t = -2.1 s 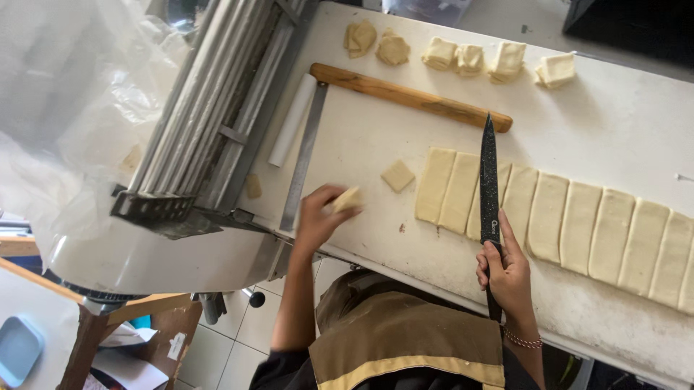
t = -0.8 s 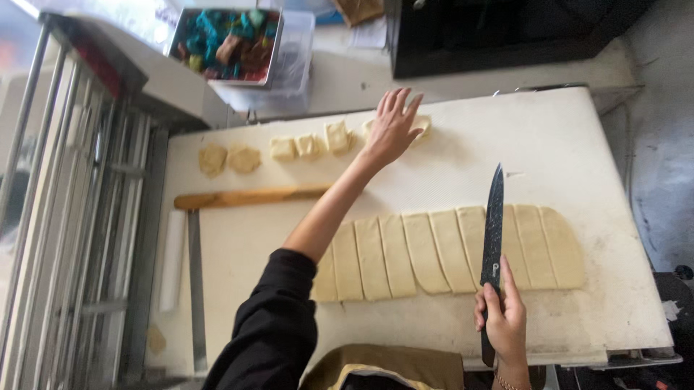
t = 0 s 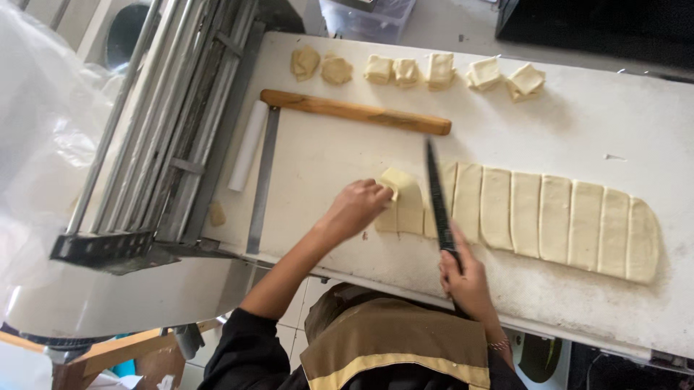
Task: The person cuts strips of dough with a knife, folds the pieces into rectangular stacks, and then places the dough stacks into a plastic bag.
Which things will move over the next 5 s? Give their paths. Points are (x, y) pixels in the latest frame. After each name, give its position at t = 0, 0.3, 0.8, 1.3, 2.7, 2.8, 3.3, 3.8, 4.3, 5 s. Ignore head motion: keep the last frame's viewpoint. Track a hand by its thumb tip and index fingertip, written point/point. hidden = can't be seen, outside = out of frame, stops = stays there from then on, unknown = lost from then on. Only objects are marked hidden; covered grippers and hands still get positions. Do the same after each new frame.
black speckled knife: (441, 217) (422, 221) (422, 226) (397, 228) (416, 250) (422, 258) (483, 212) (429, 188) (401, 193) (385, 190)
dough strip: (387, 204) (368, 222) (364, 230) (364, 223) (358, 222) (359, 226) (331, 205) (331, 205) (362, 223) (361, 216)
dough strip: (409, 203) (391, 209) (384, 213) (377, 204) (377, 204) (377, 204) (384, 210) (403, 218) (369, 214) (360, 211)
left hand: (384, 203)/(385, 196) (349, 208)/(345, 203) (371, 201)/(361, 183) (342, 210)/(324, 200) (339, 199)/(332, 179) (347, 192)/(339, 174) (393, 216)/(390, 194) (404, 222)/(412, 203) (353, 198)/(351, 184) (341, 228)/(338, 198)
right hand: (446, 253)/(455, 220) (425, 254)/(428, 222) (429, 255)/(429, 220) (430, 270)/(417, 238) (460, 292)/(442, 264) (461, 297)/(447, 270) (458, 251)/(467, 241) (404, 241)/(415, 231) (387, 233)/(401, 223) (381, 229)/(394, 209)

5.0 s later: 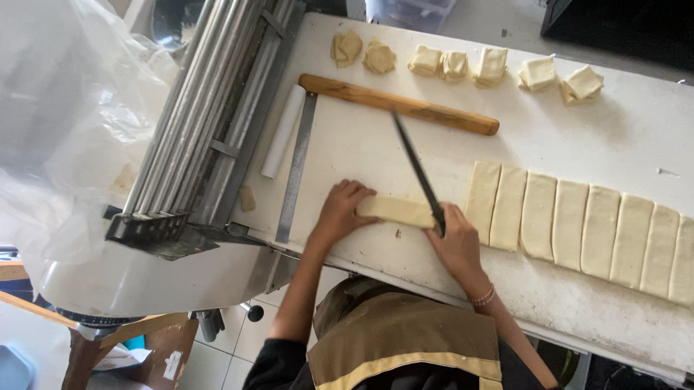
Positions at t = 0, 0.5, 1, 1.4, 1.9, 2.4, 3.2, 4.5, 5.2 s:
black speckled knife: (426, 190) (498, 200) (633, 271) (647, 279) (659, 285) (654, 291) (445, 186) (406, 223) (397, 223)
dough strip: (397, 213) (401, 213) (401, 213) (401, 213) (401, 213) (401, 213) (417, 210) (409, 201) (410, 201)
left hand: (377, 225)/(377, 193) (366, 102)/(355, 66) (409, 66)/(396, 33) (463, 92)/(467, 53) (510, 98)/(512, 54) (587, 120)/(606, 83) (406, 241)/(414, 185) (392, 230)/(373, 199) (392, 229)/(378, 204)
right hand: (419, 229)/(434, 209) (457, 244)/(470, 221) (581, 282)/(591, 277) (597, 290)/(604, 290) (606, 298)/(611, 297) (609, 297)/(607, 294) (426, 230)/(450, 201) (419, 265)/(421, 234) (413, 272)/(409, 241)

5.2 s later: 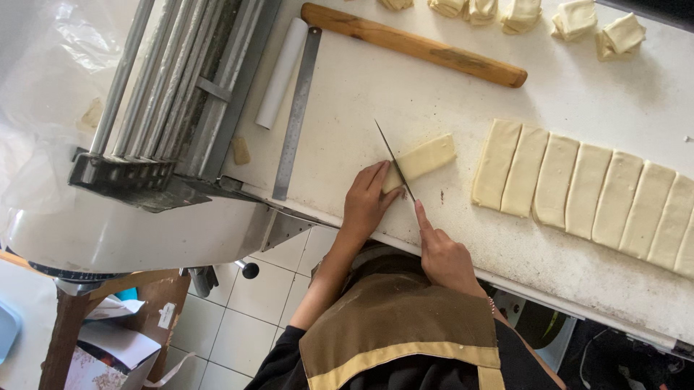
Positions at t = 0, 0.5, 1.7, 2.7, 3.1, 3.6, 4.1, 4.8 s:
black speckled knife: (406, 184) (400, 174) (432, 164) (515, 178) (513, 178) (507, 180) (504, 180) (527, 126)
layered dough square: hidden hidden hidden (399, 131) (399, 130) (392, 117) (392, 128) (392, 128)
dough square: hidden hidden hidden (447, 153) (447, 153) (447, 153) (455, 151) (470, 178)
left hand: (400, 190)/(387, 162) (397, 185)/(385, 161) (423, 174)/(412, 145) (401, 145)/(391, 108) (403, 136)/(387, 106) (398, 123)/(395, 102) (456, 169)/(439, 122) (458, 181)/(467, 150)
right hand: (419, 236)/(418, 203) (422, 231)/(417, 195) (455, 226)/(450, 189) (513, 229)/(524, 193) (510, 228)/(521, 193) (505, 230)/(516, 195) (502, 229)/(514, 194) (460, 192)/(486, 178)

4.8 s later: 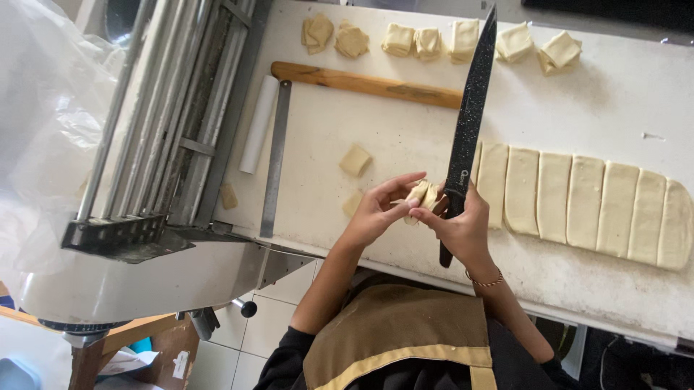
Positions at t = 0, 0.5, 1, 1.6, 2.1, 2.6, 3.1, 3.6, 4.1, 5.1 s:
black speckled knife: (465, 146) (494, 160) (499, 160) (592, 192) (642, 191) (592, 178) (583, 184) (586, 188) (508, 189) (367, 179)
layered dough square: (356, 160) (356, 160) (359, 167) (365, 157) (366, 158) (392, 159) (384, 148) stops
dough square: (422, 198) (399, 188) (359, 165) hidden hidden hidden (376, 133) (338, 117) (333, 150) (338, 160)
left hand: (415, 202)/(421, 173) (397, 186)/(406, 180) (367, 169)/(363, 149) (371, 169)/(351, 137) (378, 169)/(359, 128) (406, 172)/(389, 130) (369, 135)/(368, 130) (312, 109)/(344, 113) (341, 162)/(313, 150) (352, 170)/(334, 146)
right hand: (417, 212)/(440, 196) (440, 201)/(455, 194) (448, 202)/(467, 195) (526, 218)/(541, 218) (567, 213)/(583, 213) (537, 208)/(544, 210) (529, 215)/(537, 218) (533, 216)/(540, 220) (491, 218)/(489, 212) (397, 219)/(379, 184)

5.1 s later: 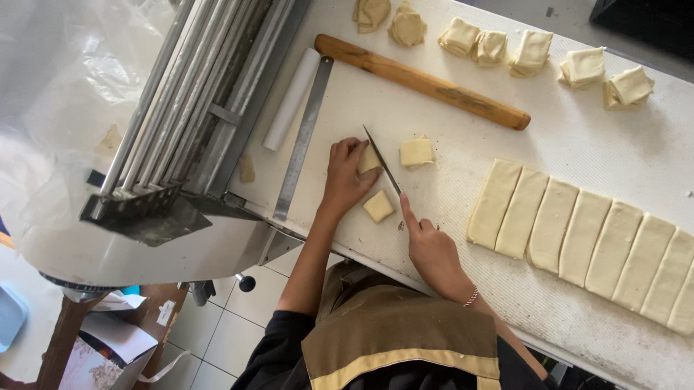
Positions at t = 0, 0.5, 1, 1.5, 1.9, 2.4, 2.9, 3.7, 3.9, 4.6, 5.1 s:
black speckled knife: (395, 184) (404, 198) (486, 232) (474, 230) (414, 218) (431, 208) (422, 206) (418, 195) (419, 200) (540, 240) (580, 268)
layered dough square: (416, 152) (416, 152) (420, 152) (420, 156) (420, 156) (420, 156) (420, 156) (420, 156) (420, 156) (429, 140) (416, 157)
dough square: (369, 159) (353, 148) (351, 145) (351, 145) (351, 145) (348, 145) (354, 137) (369, 140) (368, 137) hidden hidden
left hand: (380, 171)/(366, 143) (365, 154)/(349, 132) (417, 168)/(413, 141) (385, 175)/(379, 153) (382, 187)/(376, 157) (358, 156)/(343, 136) (372, 149)/(335, 131) (372, 155)/(362, 132) (380, 151)/(364, 132) (435, 161)/(432, 127) (424, 174)/(438, 139)
right hand: (416, 231)/(406, 193) (426, 243)/(420, 203) (488, 269)/(493, 227) (475, 264)/(480, 226) (423, 256)/(422, 223) (434, 247)/(439, 212) (430, 247)/(431, 212) (420, 222)/(418, 190) (423, 230)/(421, 197) (524, 275)/(550, 242) (565, 292)/(595, 265)

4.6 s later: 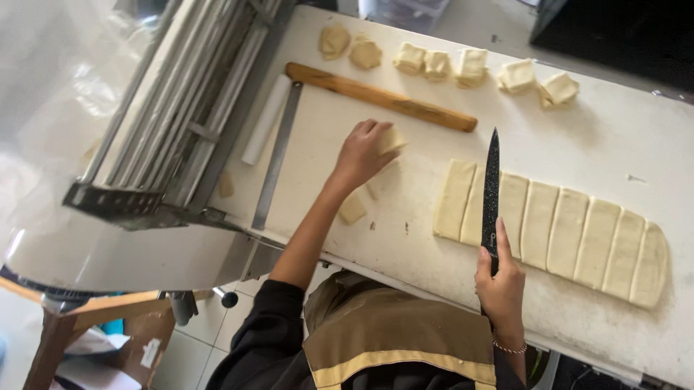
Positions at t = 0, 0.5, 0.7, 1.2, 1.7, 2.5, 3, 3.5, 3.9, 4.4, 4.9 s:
black speckled knife: (490, 217) (530, 240) (560, 249) (606, 263) (643, 314) (589, 265) (482, 204) (447, 192) (456, 193) (439, 203) (455, 201)
layered dough square: (390, 142) (382, 160) (377, 142) (551, 107) (579, 104) (598, 97) stops
dough square: (351, 209) (351, 209) (351, 209) (351, 209) (351, 209) (351, 209) (351, 208) (408, 221) (388, 224) hidden hidden
dough square: hidden hidden hidden hidden hidden hidden hidden hidden (428, 234) (401, 227) (401, 227)
left hand: (394, 156)/(388, 126) (388, 172)/(397, 139) (391, 154)/(393, 125) (555, 125)/(575, 92) (581, 119)/(622, 79) (443, 146)/(446, 116) (361, 217)/(344, 197) (408, 227)/(405, 218) (376, 208)/(396, 221) (349, 193)/(353, 169) (359, 197)/(354, 179)
right hand: (481, 250)/(499, 217) (520, 264)/(543, 236) (545, 268)/(572, 241) (584, 281)/(620, 261) (609, 324)/(654, 320) (564, 283)/(605, 263) (478, 237)/(495, 202) (414, 249)/(433, 223) (432, 236)/(438, 220) (423, 234)/(426, 223) (438, 230)/(444, 223)

